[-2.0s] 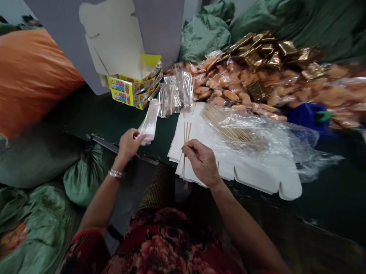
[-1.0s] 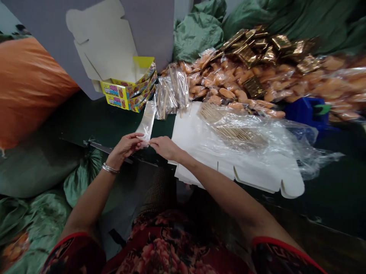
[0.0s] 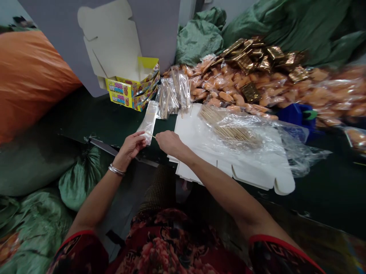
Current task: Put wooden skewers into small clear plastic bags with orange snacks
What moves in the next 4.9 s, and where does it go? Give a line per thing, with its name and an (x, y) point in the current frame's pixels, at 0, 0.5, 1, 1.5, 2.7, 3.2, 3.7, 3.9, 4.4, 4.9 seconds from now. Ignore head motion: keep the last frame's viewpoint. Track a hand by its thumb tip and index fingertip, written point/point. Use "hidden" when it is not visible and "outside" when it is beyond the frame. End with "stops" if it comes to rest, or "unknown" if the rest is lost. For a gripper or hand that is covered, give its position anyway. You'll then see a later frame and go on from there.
small bunch of wooden skewers: (156, 138) (157, 137) (152, 132) (141, 127) (190, 185) (204, 204) (200, 192) (192, 185) (196, 195) (190, 196)
small clear plastic bag: (149, 123) (150, 121) (151, 123) (143, 127) (195, 186) (208, 204) (202, 189) (194, 184) (200, 193) (194, 195)
left hand: (146, 137)/(145, 132) (156, 137)/(153, 131) (157, 138)/(154, 132) (141, 136)/(138, 134) (186, 157)/(187, 155) (196, 163)/(190, 166) (143, 181)/(139, 192) (165, 177)/(172, 176) (196, 165)/(196, 166) (181, 178)/(186, 170)
right hand: (159, 141)/(158, 144) (155, 132)/(155, 134) (156, 135)/(159, 125) (148, 112)/(147, 112) (188, 163)/(182, 160) (195, 164)/(184, 161) (199, 163)/(192, 163) (193, 162)/(189, 166) (196, 171)/(187, 164) (189, 172)/(182, 169)

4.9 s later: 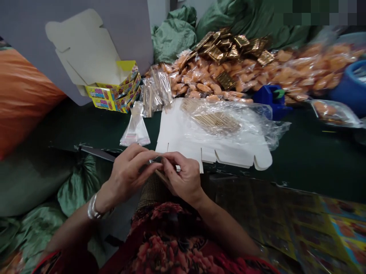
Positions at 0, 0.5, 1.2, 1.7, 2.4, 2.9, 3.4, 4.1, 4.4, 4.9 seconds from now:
small bunch of wooden skewers: (164, 180) (171, 179) (179, 175) (183, 180) (177, 159) hidden hidden hidden hidden hidden
small clear plastic bag: (164, 177) (173, 177) (180, 175) (183, 178) (178, 159) hidden hidden hidden hidden hidden
small bunch of wooden skewers: hidden hidden hidden hidden hidden hidden hidden (193, 163) (166, 160) (164, 146)
left hand: (154, 165)/(157, 158) (132, 147)/(133, 150) (157, 178)/(153, 185) (170, 152)/(169, 152) (173, 149)/(170, 152) (158, 59)/(156, 52) (181, 155)/(187, 139) (186, 153)/(184, 149) (161, 147)/(156, 138) (139, 139)/(134, 140)
right hand: (162, 159)/(158, 158) (174, 158)/(169, 157) (176, 154)/(174, 155) (180, 153)/(177, 152) (183, 152)/(179, 145) (211, 121)/(212, 124) (206, 106)/(203, 112) (208, 178)/(203, 186) (176, 175)/(168, 166) (176, 158)/(169, 151)

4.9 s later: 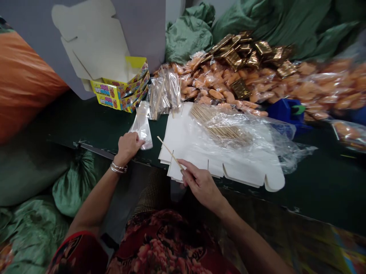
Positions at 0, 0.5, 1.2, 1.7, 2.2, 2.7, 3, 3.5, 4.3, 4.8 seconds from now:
small bunch of wooden skewers: (171, 154) (165, 154) (165, 138) (165, 153) (152, 138) (143, 144) (130, 154) (189, 194) (190, 202) (185, 192)
small clear plastic bag: (141, 126) (141, 126) (141, 126) (141, 126) (143, 126) (139, 128) (131, 150) (188, 187) (195, 200) (191, 196)
left hand: (144, 141)/(138, 142) (134, 140)/(131, 135) (140, 141)/(138, 138) (142, 143)/(141, 138) (154, 147)/(148, 145) (134, 146)/(135, 144) (127, 148)/(131, 142) (179, 152)/(182, 152) (128, 152)/(130, 148) (167, 195)/(164, 197)
right hand: (184, 170)/(176, 160) (169, 159)/(159, 150) (172, 149)/(165, 142) (167, 154)/(158, 151) (156, 140)/(154, 135) (144, 119)/(144, 119) (136, 159)/(132, 150) (183, 161)/(177, 161) (201, 168)/(194, 167) (194, 168)/(192, 167)

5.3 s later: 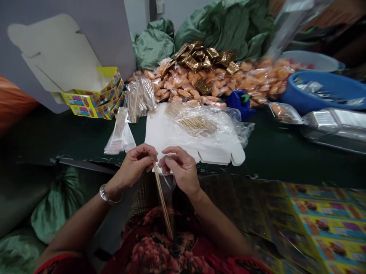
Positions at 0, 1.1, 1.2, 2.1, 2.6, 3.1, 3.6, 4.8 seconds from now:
small clear plastic bag: (166, 194) (139, 88) (147, 91) hidden hidden hidden hidden hidden
small bunch of wooden skewers: hidden hidden hidden (161, 171) (158, 159) (138, 154) (142, 152) (101, 129)
small clear plastic bag: hidden hidden hidden hidden (120, 130) (120, 131) (120, 132) (101, 129)
left hand: (156, 156)/(155, 156) (138, 80)/(139, 69) (146, 97)/(148, 85) (155, 160)/(156, 163) (122, 142)/(120, 145) (120, 148)/(118, 144) (121, 147)/(122, 142) (88, 134)/(86, 134)

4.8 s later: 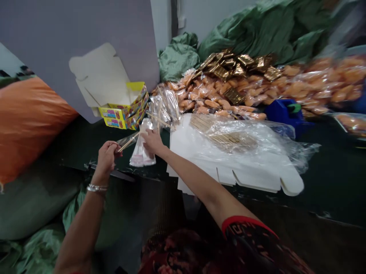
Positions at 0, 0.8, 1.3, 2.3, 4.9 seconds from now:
small bunch of wooden skewers: (129, 142) (153, 182) (198, 219) (198, 212) (173, 132)
small clear plastic bag: (129, 142) (152, 179) (195, 212) (197, 209) (171, 132)
left hand: (117, 146)/(116, 145) (155, 172)/(154, 169) (183, 183)/(190, 179) (170, 221)/(172, 213) (229, 204)/(233, 199)
right hand: (146, 143)/(142, 136) (157, 182)/(154, 176) (189, 183)/(182, 184) (200, 186)/(195, 188) (256, 160)/(250, 168)

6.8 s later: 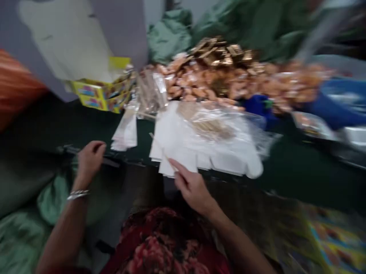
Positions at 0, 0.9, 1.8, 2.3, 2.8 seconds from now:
small bunch of wooden skewers: (146, 116) (146, 116) (139, 90) hidden hidden
small clear plastic bag: (146, 116) (146, 116) (139, 92) hidden hidden
small bunch of wooden skewers: (165, 155) (159, 146) (170, 143) (154, 155) (141, 150)
left hand: (109, 146)/(110, 146) (127, 130)/(127, 126) (130, 103)/(130, 100) (124, 138)/(118, 141) (121, 138)/(119, 139)
right hand: (173, 175)/(164, 160) (167, 159)/(159, 147) (181, 162)/(173, 150) (166, 176)/(159, 161) (152, 162)/(143, 152)

